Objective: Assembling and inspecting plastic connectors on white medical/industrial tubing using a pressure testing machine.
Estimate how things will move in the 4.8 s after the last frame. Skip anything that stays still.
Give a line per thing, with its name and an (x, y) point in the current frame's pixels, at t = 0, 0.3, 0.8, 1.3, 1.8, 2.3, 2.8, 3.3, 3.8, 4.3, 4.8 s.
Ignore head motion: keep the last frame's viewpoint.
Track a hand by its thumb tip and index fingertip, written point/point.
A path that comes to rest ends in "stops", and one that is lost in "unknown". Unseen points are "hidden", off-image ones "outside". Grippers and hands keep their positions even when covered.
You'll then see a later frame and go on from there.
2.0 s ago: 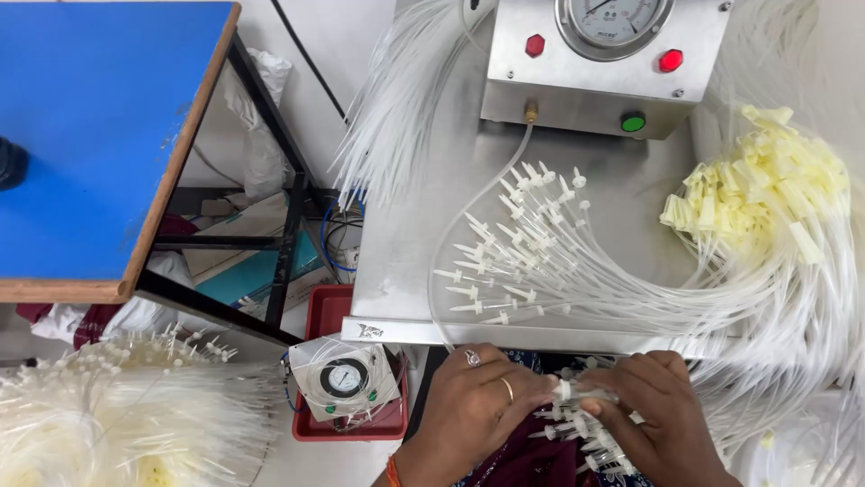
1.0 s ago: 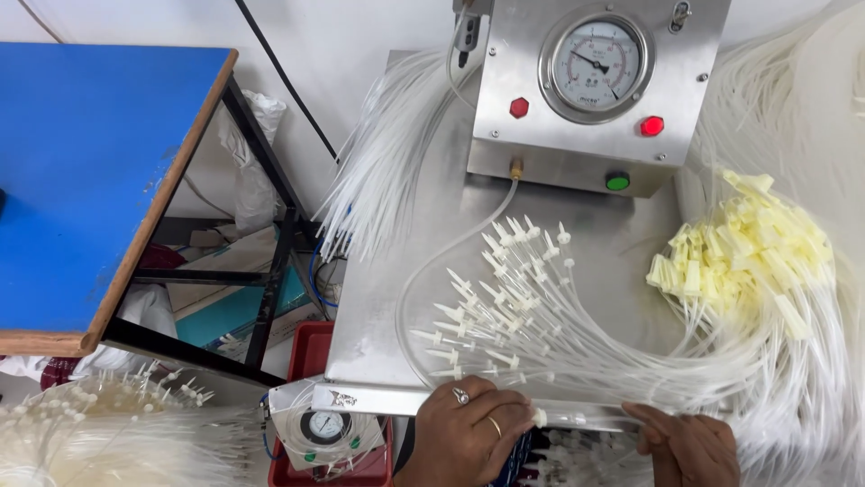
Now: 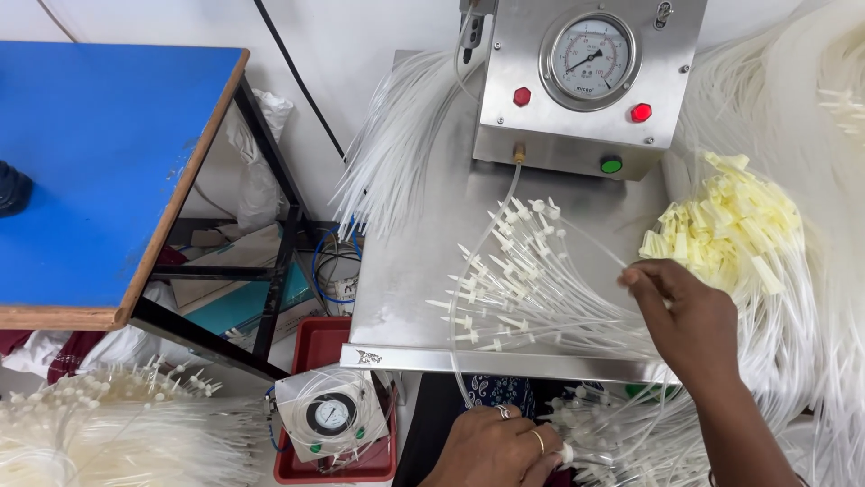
clear air test hose: (464, 271) (460, 272) (456, 253) (439, 241) (444, 237) (448, 240) (464, 267) (456, 260) (451, 255) (449, 243) (438, 243)
clear tube with white spike connector: (557, 223) (517, 421) (584, 412) (558, 387) (567, 377) (571, 375) (577, 450) hidden hidden hidden hidden
clear tube with white spike connector: hidden hidden hidden hidden hidden hidden (535, 343) (511, 339) (577, 391) (569, 402) (563, 383)
left hand: (555, 459)/(548, 448) (562, 459)/(546, 450) (529, 412)/(523, 395) (525, 383)/(521, 375) (540, 378)/(537, 368) (543, 377)/(540, 370) (553, 462)/(549, 451) (552, 430)/(546, 419) (532, 397)/(529, 379) (540, 405)/(539, 398) (535, 384)/(531, 370)
right hand: (627, 280)/(632, 274) (555, 427)/(535, 388) (610, 426)/(612, 400) (654, 414)/(661, 413) (656, 383)/(646, 362) (660, 388)/(647, 364) (571, 356)/(575, 337) (512, 351)/(518, 334) (579, 398)/(579, 374) (587, 416)/(583, 392) (644, 388)/(635, 376)

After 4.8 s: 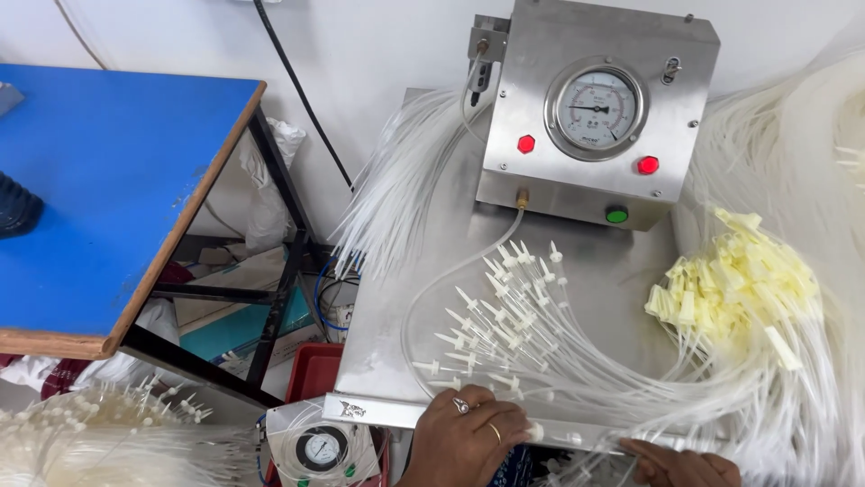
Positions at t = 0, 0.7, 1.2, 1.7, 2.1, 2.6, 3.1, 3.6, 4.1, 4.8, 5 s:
clear air test hose: (430, 283) (433, 286) (444, 298) (465, 319) (441, 311) (446, 309) (451, 300) (429, 281) (427, 281) (453, 308) (457, 314)
clear tube with white spike connector: (556, 434) (556, 436) outside outside hidden hidden hidden hidden hidden hidden hidden
clear tube with white spike connector: hidden hidden hidden (510, 377) (540, 460) (586, 480) (570, 480) (553, 431) (551, 431) outside outside
left hand: (522, 439)/(519, 423) (523, 440)/(522, 426) outside/(507, 485) outside outside/(508, 464) (517, 484)/(512, 459) (534, 484)/(534, 475) (517, 440)/(519, 426) (521, 434)/(518, 423) outside outside
right hand: (642, 442)/(633, 429) (648, 442)/(637, 431) (644, 429)/(645, 411) (539, 376)/(540, 352) (558, 477)/(548, 420) (620, 485)/(621, 457) outside/(592, 459) (653, 451)/(640, 425) (650, 437)/(635, 424) (560, 380)/(561, 359) (547, 371)/(550, 363)

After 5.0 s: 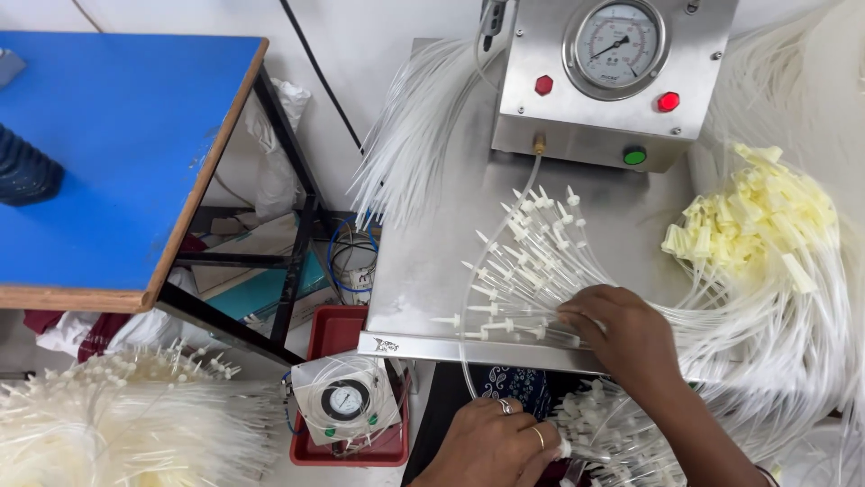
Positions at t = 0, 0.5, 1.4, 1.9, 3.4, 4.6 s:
clear air test hose: (476, 268) (462, 249) (450, 239) (451, 234) (483, 271) (462, 246)
clear tube with white spike connector: (527, 327) (600, 411) (570, 387) (574, 379) (583, 462) hidden
clear tube with white spike connector: hidden hidden hidden hidden (554, 336) (591, 410)
left hand: (553, 454)/(540, 446) (541, 427)/(541, 399) (541, 387)/(536, 377) (548, 376)/(539, 372) (561, 467)/(554, 453) (547, 409)/(557, 392)
right hand: (565, 317)/(567, 310) (617, 416)/(610, 396) (653, 410)/(660, 415) (656, 388)/(653, 390) (551, 343)/(547, 326) (589, 417)/(583, 385)

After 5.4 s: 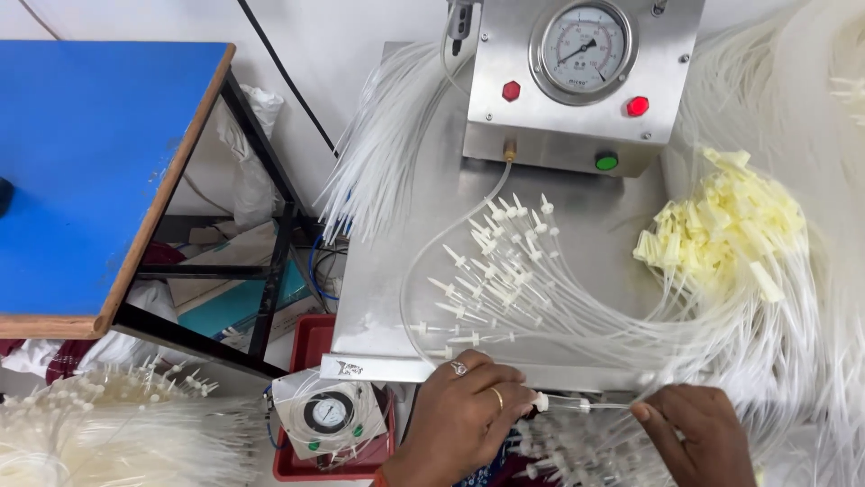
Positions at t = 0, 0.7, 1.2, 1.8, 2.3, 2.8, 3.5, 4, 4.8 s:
clear air test hose: (426, 248) (421, 248) (425, 247) (431, 282) (418, 267) (413, 252) (422, 252) (435, 258) (443, 281)
clear tube with white spike connector: (564, 403) (567, 397) (555, 413) (548, 442) hidden hidden hidden hidden hidden
clear tube with white spike connector: hidden hidden hidden (497, 352) (553, 410) (543, 391) (543, 395) (552, 440) hidden
left hand: (527, 407)/(528, 397) (537, 398)/(535, 392) (519, 422)/(519, 409) (528, 455)/(512, 440) (504, 418)/(502, 402) (502, 395)/(504, 386) (514, 396)/(507, 388) (512, 440)/(512, 437) outside/(535, 452)
right hand: (634, 409)/(646, 416) (648, 392)/(630, 383) (652, 376)/(647, 364) (505, 355)/(498, 341) (566, 415)/(559, 391) (633, 407)/(639, 411) (632, 405)/(619, 380) (652, 408)/(641, 389) (554, 374)/(553, 336)

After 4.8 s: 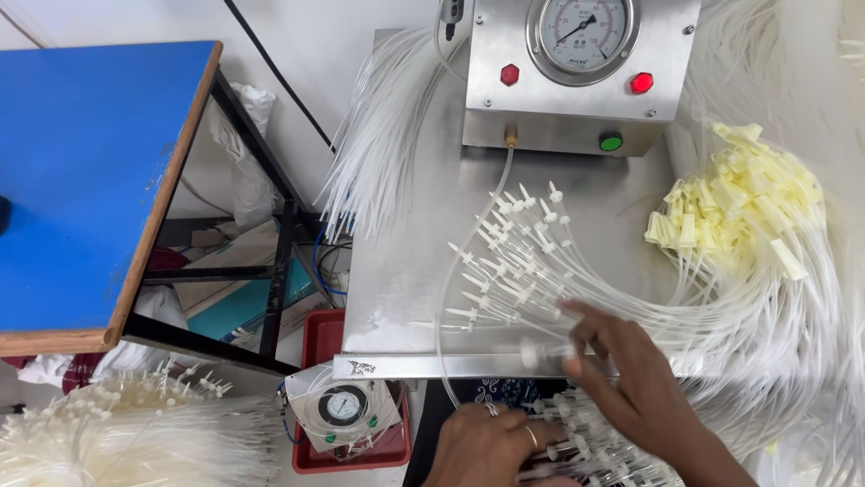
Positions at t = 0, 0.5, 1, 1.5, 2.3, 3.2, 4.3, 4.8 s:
clear air test hose: (454, 268) (442, 248) (438, 243) (429, 238) (437, 252) (435, 250) (441, 239) (420, 257)
clear tube with white spike connector: (549, 352) (579, 390) (578, 386) (574, 378) (565, 414) hidden hidden hidden
clear tube with white spike connector: hidden hidden hidden hidden hidden (575, 399) (574, 403) (557, 402)
left hand: (573, 482)/(554, 434) (530, 408)/(527, 389) (545, 399)/(544, 385) (536, 387)/(539, 376) (533, 419)/(533, 408) (532, 412)/(529, 396) (533, 408)/(537, 397) (522, 403)/(522, 400)
right hand: (571, 357)/(568, 319) (587, 390)/(584, 371) (603, 397)/(606, 366) (649, 374)/(640, 365) (638, 354)/(639, 336) (583, 408)/(583, 380) (608, 410)/(605, 391) unknown

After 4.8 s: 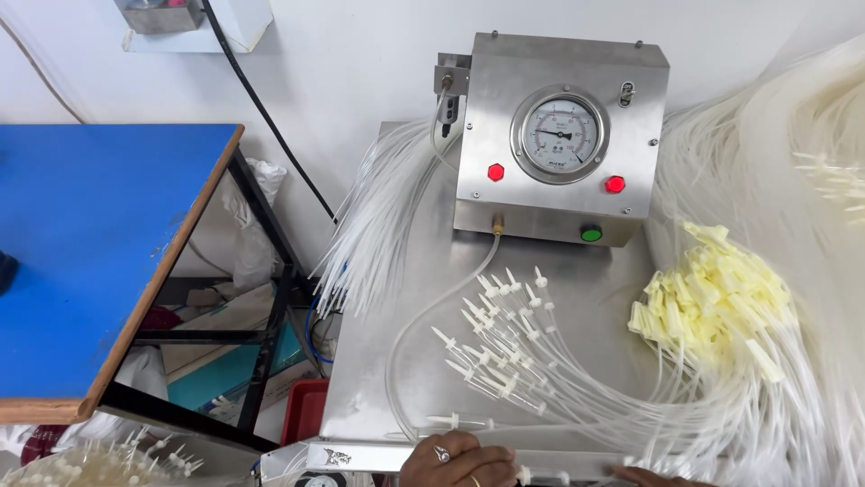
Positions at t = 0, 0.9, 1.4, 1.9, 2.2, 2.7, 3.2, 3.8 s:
clear air test hose: (412, 318) (446, 331) (443, 340) (422, 322) (428, 322) (434, 321) (415, 311) (419, 310)
clear tube with white spike connector: (543, 476) outside outside hidden hidden hidden hidden hidden
clear tube with white spike connector: hidden (491, 396) (464, 411) (571, 465) (552, 481) outside (552, 458) (536, 462)
left hand: (507, 476)/(507, 472) outside outside (498, 477)/(493, 458) outside/(515, 471) outside/(520, 486) (507, 467)/(510, 455) (516, 461)/(514, 456)

